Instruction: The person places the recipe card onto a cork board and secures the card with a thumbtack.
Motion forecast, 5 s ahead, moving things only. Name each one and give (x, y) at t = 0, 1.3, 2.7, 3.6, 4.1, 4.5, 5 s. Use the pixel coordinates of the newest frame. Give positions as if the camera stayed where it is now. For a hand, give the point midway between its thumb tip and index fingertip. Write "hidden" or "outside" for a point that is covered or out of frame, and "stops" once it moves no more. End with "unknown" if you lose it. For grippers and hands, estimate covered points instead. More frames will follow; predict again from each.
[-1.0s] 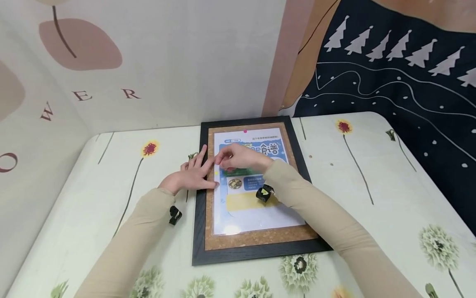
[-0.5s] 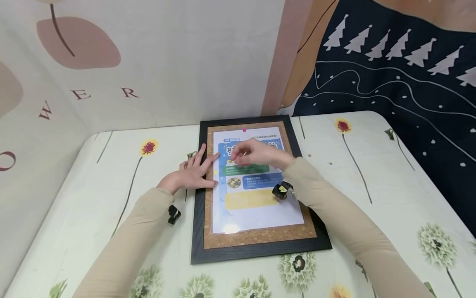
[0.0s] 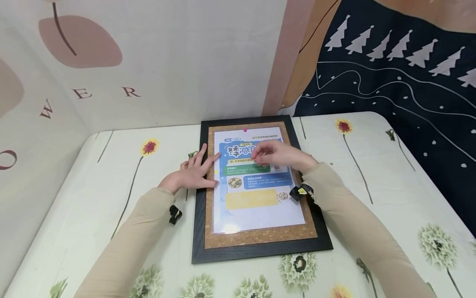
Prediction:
right hand: (248, 159) (296, 155) (325, 165) (326, 164) (324, 165) (324, 163) (318, 162)

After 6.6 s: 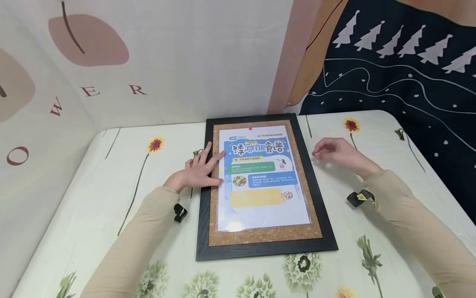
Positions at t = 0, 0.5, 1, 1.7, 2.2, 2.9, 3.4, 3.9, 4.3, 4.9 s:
white thumbtack: (313, 154) (303, 158) (293, 159) (279, 173) (272, 184) (263, 198) (262, 211) (263, 219) stops
right hand: (309, 154) (299, 156) (286, 157) (272, 173) (265, 185) (256, 199) (256, 213) (256, 220) stops

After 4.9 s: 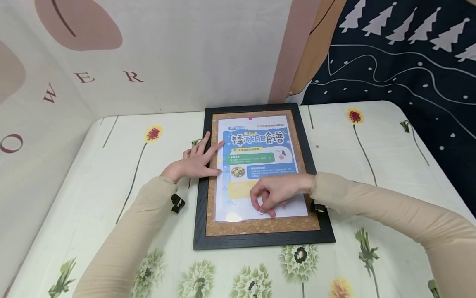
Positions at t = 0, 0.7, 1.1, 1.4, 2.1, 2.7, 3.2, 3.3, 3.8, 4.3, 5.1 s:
right hand: (252, 213) (252, 213) (255, 208) (254, 204) (263, 177) (288, 154) (305, 140) (307, 139) (321, 128) (310, 142) (311, 147)

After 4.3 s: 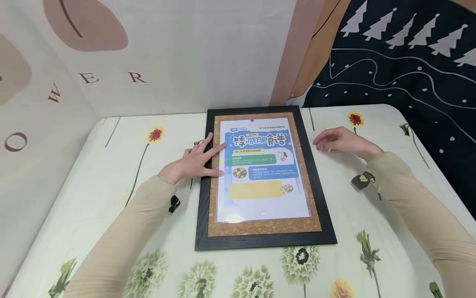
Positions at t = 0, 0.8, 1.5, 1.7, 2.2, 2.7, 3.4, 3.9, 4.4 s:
pale metallic thumbtack: (318, 147) (318, 148) (313, 147) (312, 146) (310, 141) (303, 143) (298, 148) (296, 156) (294, 158)
right hand: (311, 144) (312, 149) (309, 142) (308, 139) (307, 139) (300, 141) (294, 148) (290, 157) (289, 159)

